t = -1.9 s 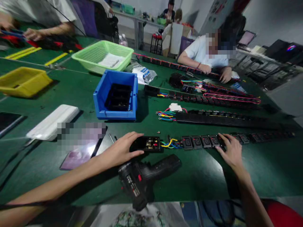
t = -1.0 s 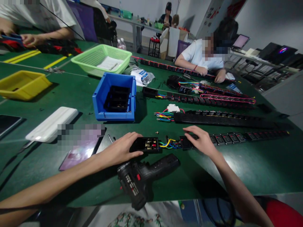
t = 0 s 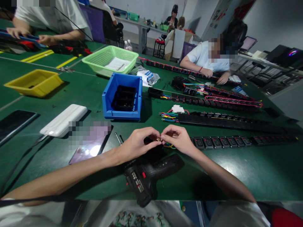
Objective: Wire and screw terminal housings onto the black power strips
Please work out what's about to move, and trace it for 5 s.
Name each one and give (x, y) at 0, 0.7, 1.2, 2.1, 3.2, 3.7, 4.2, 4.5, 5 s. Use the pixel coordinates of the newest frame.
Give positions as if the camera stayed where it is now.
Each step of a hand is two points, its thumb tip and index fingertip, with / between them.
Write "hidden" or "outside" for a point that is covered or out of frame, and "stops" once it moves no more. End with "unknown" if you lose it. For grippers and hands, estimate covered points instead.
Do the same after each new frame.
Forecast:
small brass screw: (160, 138) (172, 136) (173, 136) (175, 135) stops
left hand: (161, 143)/(160, 140) (131, 108)/(130, 106) (137, 107)/(136, 109) (127, 109)/(132, 103) (131, 109)/(134, 105) unknown
right hand: (162, 138)/(163, 137) (175, 138)/(173, 137) (175, 138)/(174, 137) stops

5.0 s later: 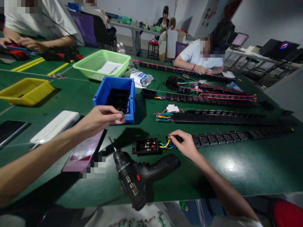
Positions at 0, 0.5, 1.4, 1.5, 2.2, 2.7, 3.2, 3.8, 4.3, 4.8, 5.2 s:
small brass screw: (169, 136) (167, 148) (170, 142) (170, 142) hidden hidden hidden hidden hidden hidden hidden
small brass screw: (123, 117) (166, 151) hidden hidden (135, 136) hidden hidden hidden hidden hidden hidden
left hand: (123, 118)/(121, 117) (167, 150)/(165, 151) (133, 134)/(134, 135) (134, 134)/(135, 134) (161, 159)/(167, 156) (142, 145)/(146, 141) (136, 143)/(141, 140) (140, 151)/(142, 131) (141, 149)/(142, 131) stops
right hand: (171, 137)/(169, 136) (168, 154)/(165, 143) (171, 145)/(171, 140) (171, 145)/(172, 140) (163, 160)/(162, 157) (168, 145)/(165, 142) (164, 148)/(163, 146) (165, 147)/(166, 146) (167, 146)/(165, 144) (166, 146)/(165, 146) (165, 146)/(166, 147)

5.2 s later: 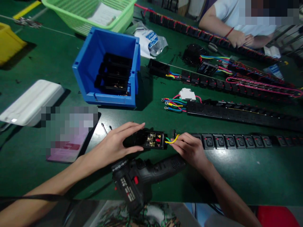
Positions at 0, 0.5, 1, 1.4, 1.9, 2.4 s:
left hand: (142, 149)/(146, 125) (141, 147)/(144, 123) (137, 147)/(141, 123) (138, 148)/(142, 125) (138, 148)/(143, 126) (137, 144)/(142, 126)

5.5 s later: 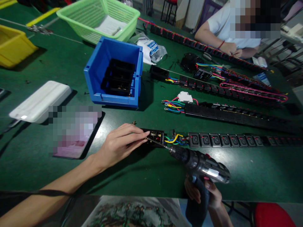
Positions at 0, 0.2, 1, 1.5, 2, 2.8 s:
black cordless drill: (201, 172) (201, 171) (201, 170) (201, 170) (201, 170) (206, 176)
left hand: (143, 142)/(151, 134) (144, 141)/(151, 133) (144, 141)/(148, 134) (143, 140)/(148, 135) (143, 139)/(147, 134) (142, 142)/(150, 140)

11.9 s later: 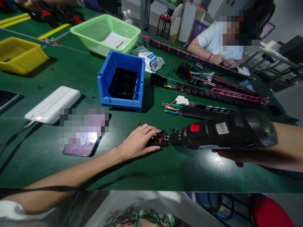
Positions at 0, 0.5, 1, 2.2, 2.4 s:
left hand: (160, 148)/(161, 133) (159, 147)/(161, 137) (159, 147)/(160, 139) (159, 147)/(162, 140) (158, 146)/(160, 131)

